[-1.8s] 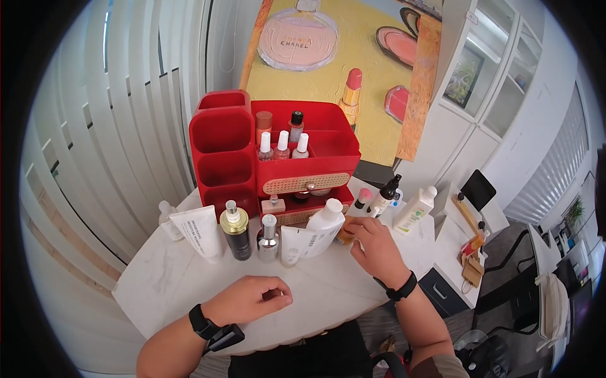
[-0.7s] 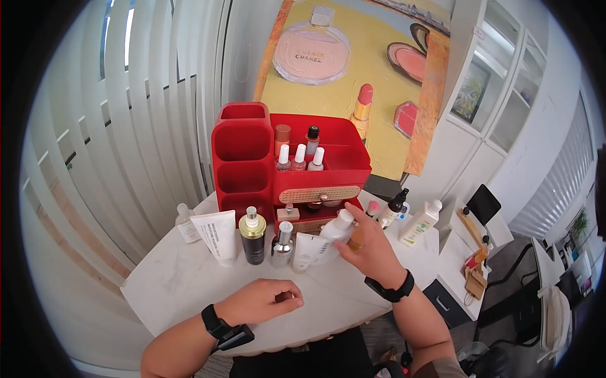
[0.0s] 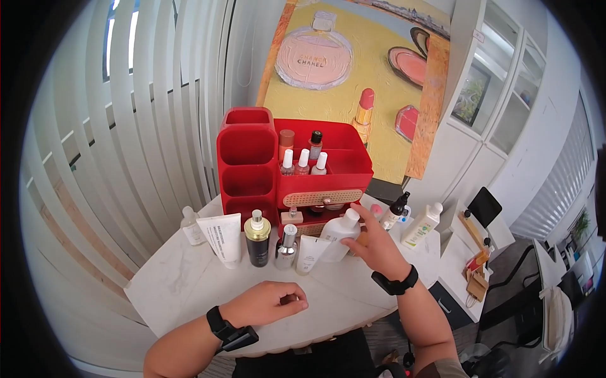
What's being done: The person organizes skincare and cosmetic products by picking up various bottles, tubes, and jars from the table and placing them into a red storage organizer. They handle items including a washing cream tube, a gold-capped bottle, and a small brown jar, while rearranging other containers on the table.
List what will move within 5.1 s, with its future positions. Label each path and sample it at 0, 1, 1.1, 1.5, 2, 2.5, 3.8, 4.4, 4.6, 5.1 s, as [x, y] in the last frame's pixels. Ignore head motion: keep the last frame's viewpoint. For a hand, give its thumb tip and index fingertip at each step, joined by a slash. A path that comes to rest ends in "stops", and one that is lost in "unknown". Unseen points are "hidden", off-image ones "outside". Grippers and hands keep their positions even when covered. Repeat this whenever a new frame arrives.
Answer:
white UV sunscreen tube with gold cap: [310, 253] [310, 253] [309, 254] [317, 258] [310, 287] [297, 282] [297, 290] [299, 296] stops
left hand: [305, 306]/[301, 303] [305, 305]/[301, 302] [304, 305]/[300, 302] [303, 302]/[299, 300] [296, 299]/[306, 308] [297, 296]/[306, 279] [295, 295]/[298, 286] [301, 313]/[299, 297] stops
right hand: [344, 244]/[352, 207] [321, 254]/[323, 233] [318, 254]/[321, 235] [330, 260]/[336, 253] [329, 301]/[325, 291] [320, 320]/[320, 310] [316, 282]/[331, 274] [319, 288]/[329, 276] [318, 286]/[329, 275] [317, 292]/[331, 276]

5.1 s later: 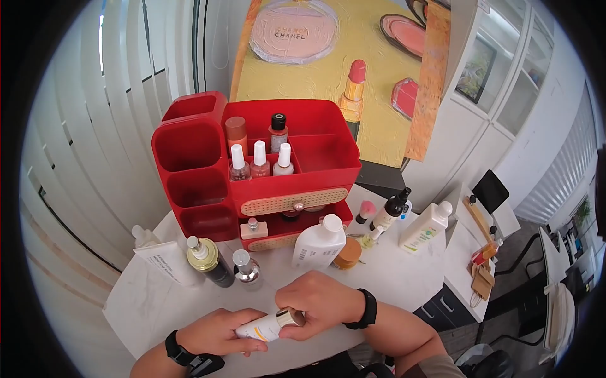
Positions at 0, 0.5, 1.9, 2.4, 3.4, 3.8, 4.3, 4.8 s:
white UV sunscreen tube with gold cap: [267, 327] [268, 326] [255, 312] [312, 256] [274, 287] [273, 281] [271, 276] [269, 270]
left hand: [265, 350]/[267, 327] [268, 353]/[269, 325] [186, 326]/[235, 319] [206, 324]/[239, 325] [227, 317]/[243, 325] stops
right hand: [280, 333]/[299, 312] [280, 331]/[297, 310] [297, 319]/[268, 289] [305, 299]/[301, 242] [279, 301]/[276, 276] [275, 292]/[277, 262] [276, 287]/[280, 259] [280, 280]/[281, 254]

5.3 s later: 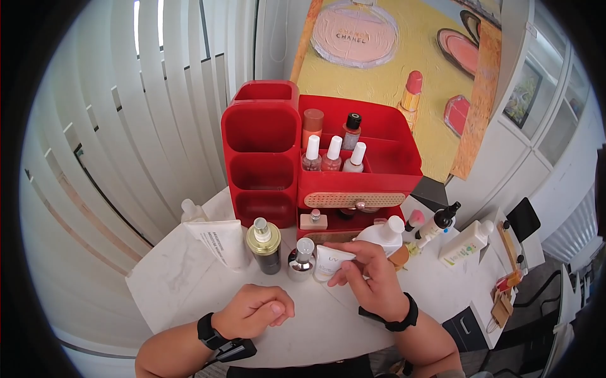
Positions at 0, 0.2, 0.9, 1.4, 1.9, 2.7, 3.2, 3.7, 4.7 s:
shiny silver bottle: [302, 260] [302, 260] [302, 260] [302, 260] [302, 260] [297, 266] [306, 292] [308, 305] [309, 324]
right hand: [344, 267]/[344, 246] [345, 265]/[344, 246] [347, 267]/[340, 255] [345, 275]/[335, 253] [348, 274]/[341, 254] [302, 275]/[300, 248] [301, 295]/[298, 272] [305, 301]/[308, 277] [313, 325]/[318, 308]

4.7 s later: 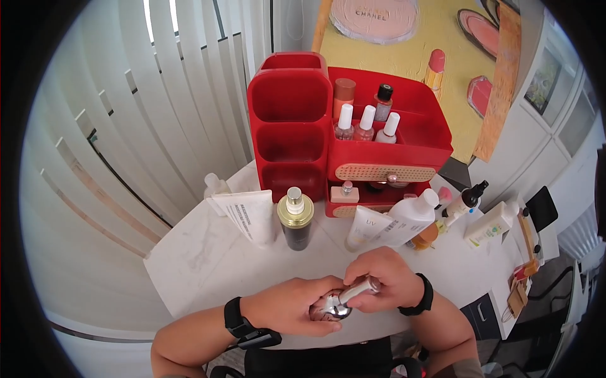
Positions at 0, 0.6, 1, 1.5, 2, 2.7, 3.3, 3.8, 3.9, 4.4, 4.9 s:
shiny silver bottle: [338, 302] [341, 298] [340, 297] [339, 294] [340, 293] [341, 297] [339, 292] [340, 280] [341, 277] [339, 272] [330, 264]
left hand: [337, 329]/[345, 293] [343, 326]/[345, 290] [341, 323]/[343, 286] [338, 316]/[342, 281] [338, 313]/[345, 277] [336, 318]/[349, 285] [335, 313]/[344, 286] [329, 309]/[342, 268] [335, 306]/[342, 261] [341, 303]/[340, 257] [333, 288]/[334, 246]
right hand: [345, 303]/[351, 285] [344, 296]/[369, 281] [345, 295]/[365, 280] [346, 294]/[365, 278] [345, 288]/[365, 274] [353, 294]/[367, 277] [347, 289]/[368, 276] [348, 275]/[351, 255] [349, 271]/[351, 242] [342, 270]/[346, 233] [342, 267]/[338, 240]

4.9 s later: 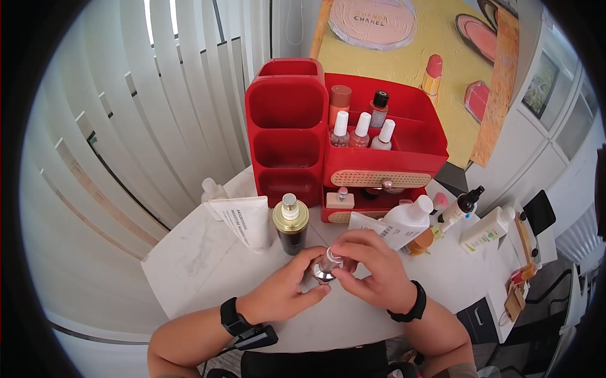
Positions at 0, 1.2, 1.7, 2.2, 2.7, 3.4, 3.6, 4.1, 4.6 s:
shiny silver bottle: [325, 268] [328, 261] [324, 255] [325, 243] [324, 236] stops
left hand: [328, 293]/[329, 251] [302, 278]/[314, 248] [323, 291]/[330, 288] [325, 287]/[330, 266] [319, 287]/[327, 263] [324, 291]/[326, 279] stops
right hand: [337, 272]/[332, 245] [337, 266]/[334, 242] [331, 263]/[329, 238] [334, 254]/[331, 223] [334, 256]/[331, 220] [337, 258]/[332, 221] [330, 266]/[331, 221] [328, 270]/[326, 227] [330, 264]/[324, 238]

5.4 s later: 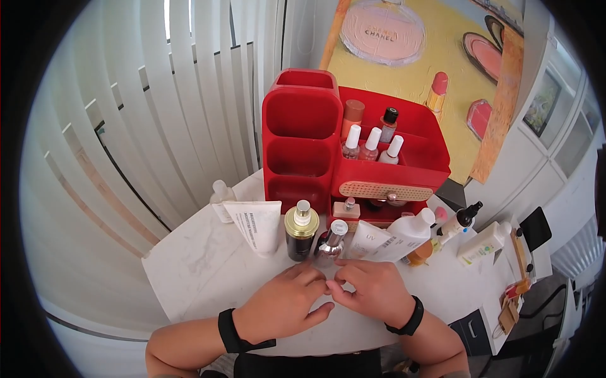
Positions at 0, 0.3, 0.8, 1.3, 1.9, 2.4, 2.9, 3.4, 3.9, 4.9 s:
large white washing cream tube: [258, 226] [258, 226] [258, 226] [258, 226] [258, 226] [256, 236] [268, 343] [329, 318] [339, 305] [323, 287]
left hand: [329, 308]/[324, 291] [329, 309]/[326, 292] [328, 308]/[323, 293] [328, 308]/[320, 300] [211, 236]/[196, 201] [240, 236]/[233, 224] [263, 364]/[257, 349] [306, 352]/[305, 335] [277, 329]/[300, 293] [314, 299]/[337, 262]
right hand: [334, 284]/[346, 284] [330, 285]/[345, 280] [330, 281]/[344, 278] [329, 286]/[346, 288] [383, 333]/[400, 338] [429, 355]/[428, 363] [406, 369]/[410, 372] [345, 376]/[354, 331] [377, 332]/[373, 292] [355, 330]/[349, 269]

